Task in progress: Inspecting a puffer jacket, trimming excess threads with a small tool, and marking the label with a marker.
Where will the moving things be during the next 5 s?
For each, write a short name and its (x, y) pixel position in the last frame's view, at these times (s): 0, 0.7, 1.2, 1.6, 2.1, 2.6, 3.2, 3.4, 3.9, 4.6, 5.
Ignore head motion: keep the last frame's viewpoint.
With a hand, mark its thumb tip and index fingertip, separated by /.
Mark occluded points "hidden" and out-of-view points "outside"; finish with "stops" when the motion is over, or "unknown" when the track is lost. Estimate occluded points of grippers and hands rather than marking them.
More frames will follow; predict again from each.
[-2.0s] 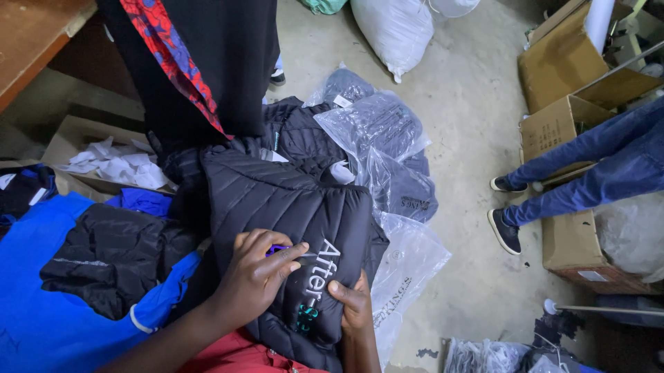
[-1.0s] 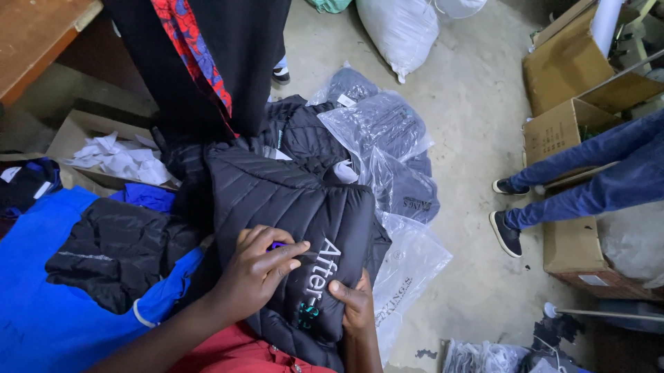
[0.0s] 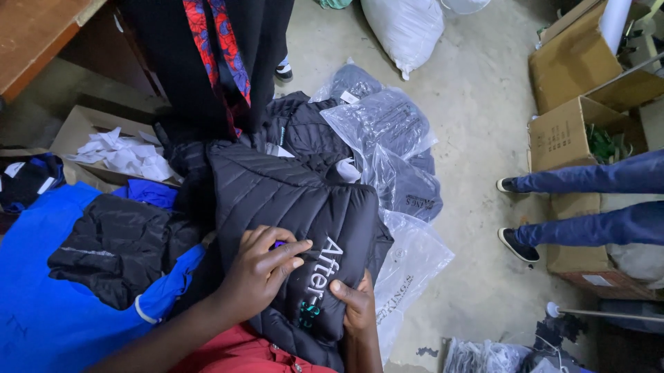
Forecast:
small purple thread snips: (283, 246) (281, 247) (286, 248) (290, 255) (298, 250) (284, 246) (289, 256) (287, 255) stops
left hand: (298, 263)/(310, 247) (297, 262)/(310, 246) (300, 263)/(308, 244) (299, 263)/(309, 246) (297, 259)/(306, 246) (299, 259)/(308, 245) (306, 278)/(316, 256) (304, 277)/(315, 257) (305, 276)/(316, 258) (303, 275)/(314, 260) (302, 270)/(311, 260)

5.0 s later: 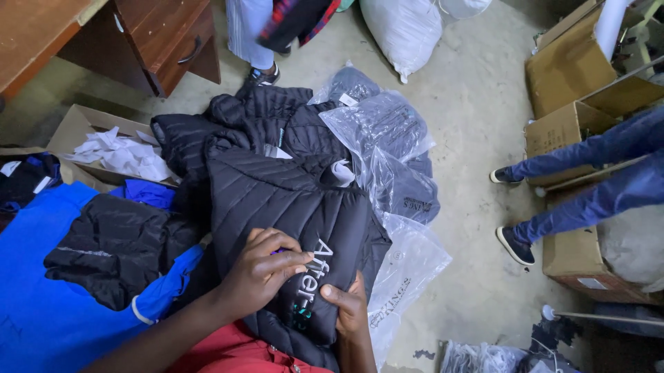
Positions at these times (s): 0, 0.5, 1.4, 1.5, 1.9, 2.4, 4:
black puffer jacket with embroidered logos: (297, 234) (296, 234) (306, 223) (307, 222) (286, 240) (298, 240) (286, 241)
left hand: (301, 270)/(310, 260) (302, 269)/(312, 259) outside outside (154, 180)/(143, 138) (300, 185)/(301, 159) (267, 220)/(284, 212)

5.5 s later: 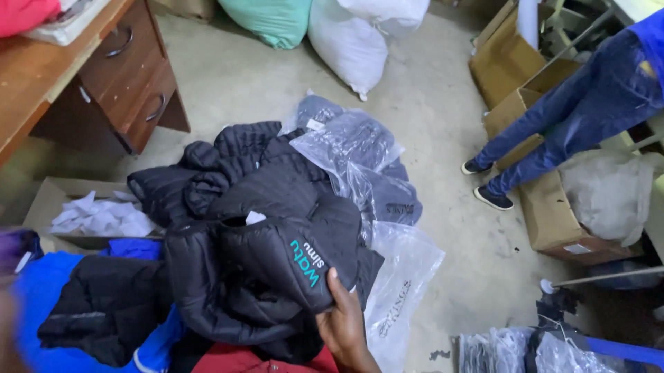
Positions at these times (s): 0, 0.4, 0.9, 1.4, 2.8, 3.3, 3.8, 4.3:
black puffer jacket with embroidered logos: (265, 259) (270, 256) (273, 256) (269, 245) (261, 252) stops
small purple thread snips: hidden (300, 297) (282, 291) (292, 286) (294, 288) (291, 288) (295, 286) (275, 285)
left hand: (23, 241)/(30, 221) (301, 305)/(307, 275) (297, 310)/(300, 274) (299, 283)/(298, 271) (307, 297)/(304, 269) (288, 298)/(293, 271) (293, 296)/(293, 269) (282, 288)/(277, 259)
right hand: (333, 274)/(319, 255) (334, 276)/(329, 251) (328, 280)/(322, 254) (328, 274)/(316, 265) (315, 284)/(312, 279) (316, 279)/(313, 276) (317, 279)/(314, 277) (318, 283)/(335, 271)

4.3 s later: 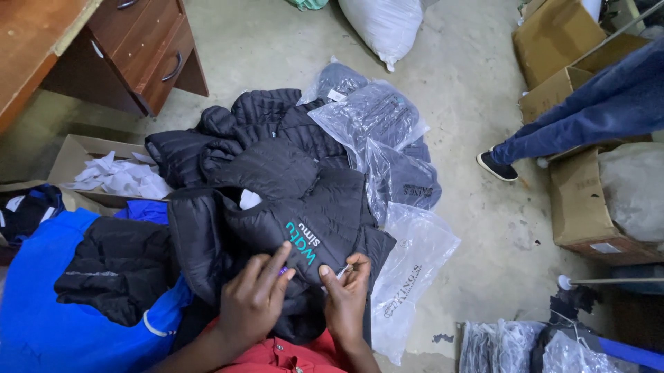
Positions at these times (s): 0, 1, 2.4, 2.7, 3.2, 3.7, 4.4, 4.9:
black puffer jacket with embroidered logos: (270, 236) (282, 227) (282, 244) (274, 241) stops
small purple thread snips: (283, 270) (259, 255) (257, 258) (273, 269) (274, 269) (282, 270) (287, 271) (274, 273)
left hand: (290, 273)/(287, 244) (286, 261)/(280, 250) (277, 255)/(267, 213) (294, 283)/(301, 250) (291, 283)/(299, 260) (292, 283)/(302, 260) (287, 281)/(299, 263) (283, 283)/(301, 261)
right hand: (327, 270)/(345, 260) (333, 264)/(315, 254) (326, 274)/(335, 240) (321, 280)/(325, 244) (323, 282)/(329, 245) stops

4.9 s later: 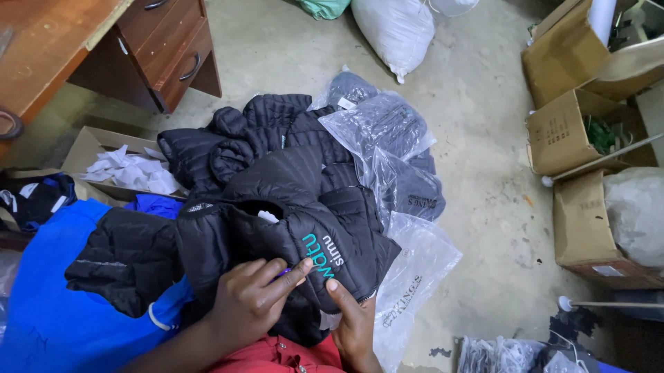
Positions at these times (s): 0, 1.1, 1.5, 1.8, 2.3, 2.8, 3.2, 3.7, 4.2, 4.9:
small purple thread snips: (284, 273) (271, 272) (271, 272) (277, 273) (272, 269) (280, 272) (269, 289) (268, 271) (265, 270) (269, 267)
left hand: (292, 283)/(312, 262) (294, 285)/(307, 263) (295, 285)/(307, 261) (298, 283)/(306, 258) (291, 279)/(306, 259) (288, 278)/(297, 253) (282, 292)/(298, 255) (281, 283)/(295, 255) stops
right hand: (330, 288)/(343, 250) (344, 301)/(334, 259) (342, 302)/(335, 260) (341, 299)/(337, 262) (338, 298)/(338, 258) (339, 297)/(340, 256) (332, 301)/(340, 261) (328, 304)/(340, 266) (329, 307)/(340, 263) (334, 305)/(341, 258)

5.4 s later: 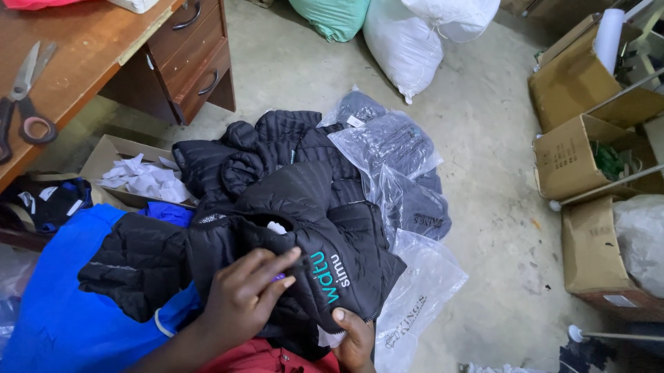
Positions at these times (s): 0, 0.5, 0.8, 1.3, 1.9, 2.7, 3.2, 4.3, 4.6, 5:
small purple thread snips: (279, 278) (270, 281) (289, 304) (275, 269) (273, 270) (277, 273) (277, 271) (277, 272) stops
left hand: (288, 284)/(299, 257) (290, 271)/(298, 253) (304, 303)/(327, 276) (298, 287)/(312, 248) (287, 288)/(306, 264) (290, 284)/(306, 260) (289, 283)/(306, 257) (288, 285)/(306, 260) (293, 285)/(306, 259) (293, 289)/(307, 259)
right hand: (337, 317)/(345, 270) (342, 296)/(337, 272) (342, 302)/(342, 274) (342, 317)/(339, 276) (345, 327)/(341, 269) (344, 322)/(340, 269) stops

